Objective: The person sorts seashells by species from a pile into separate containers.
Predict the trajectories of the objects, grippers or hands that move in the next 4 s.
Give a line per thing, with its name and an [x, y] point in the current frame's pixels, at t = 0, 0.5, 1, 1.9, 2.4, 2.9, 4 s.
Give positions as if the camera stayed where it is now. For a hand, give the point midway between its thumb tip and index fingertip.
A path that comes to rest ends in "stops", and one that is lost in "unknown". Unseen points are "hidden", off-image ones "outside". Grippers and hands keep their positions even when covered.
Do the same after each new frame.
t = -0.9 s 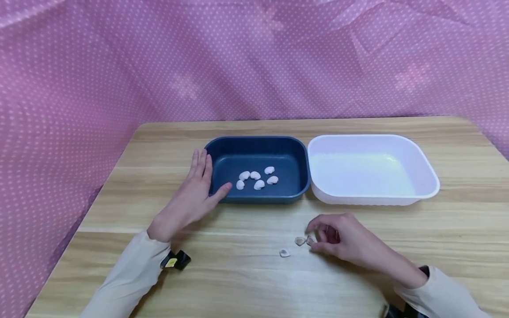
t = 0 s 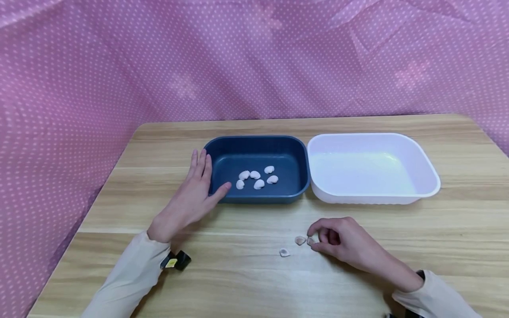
small brown seashell: [311, 241] [312, 239] [316, 231] [362, 169] [357, 165] [353, 171] hidden
right hand: [305, 241] [305, 239] [311, 231] [358, 171] [354, 166] [348, 172] [331, 188]

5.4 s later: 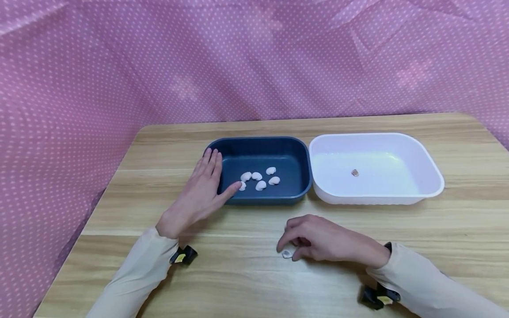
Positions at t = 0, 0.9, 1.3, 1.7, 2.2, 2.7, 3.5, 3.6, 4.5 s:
small whitish seashell with dark center: [286, 254] [290, 253] [291, 251] [315, 223] [359, 182] [370, 172] [365, 174] stops
right hand: [281, 255] [284, 255] [285, 252] [309, 226] [356, 184] [368, 174] [362, 176] [361, 175] [356, 172]

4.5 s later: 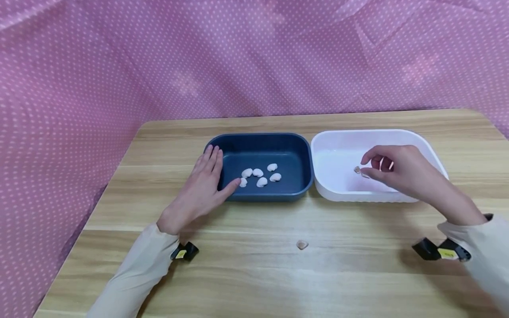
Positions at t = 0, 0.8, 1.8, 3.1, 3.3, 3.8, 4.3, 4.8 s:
small tan seashell: [302, 245] [302, 245] [304, 243] [305, 239] [305, 238] [322, 213] [354, 186] [378, 171]
right hand: [359, 170] [301, 240] [296, 247] [298, 240] [299, 238] [319, 216] [351, 189] [376, 174]

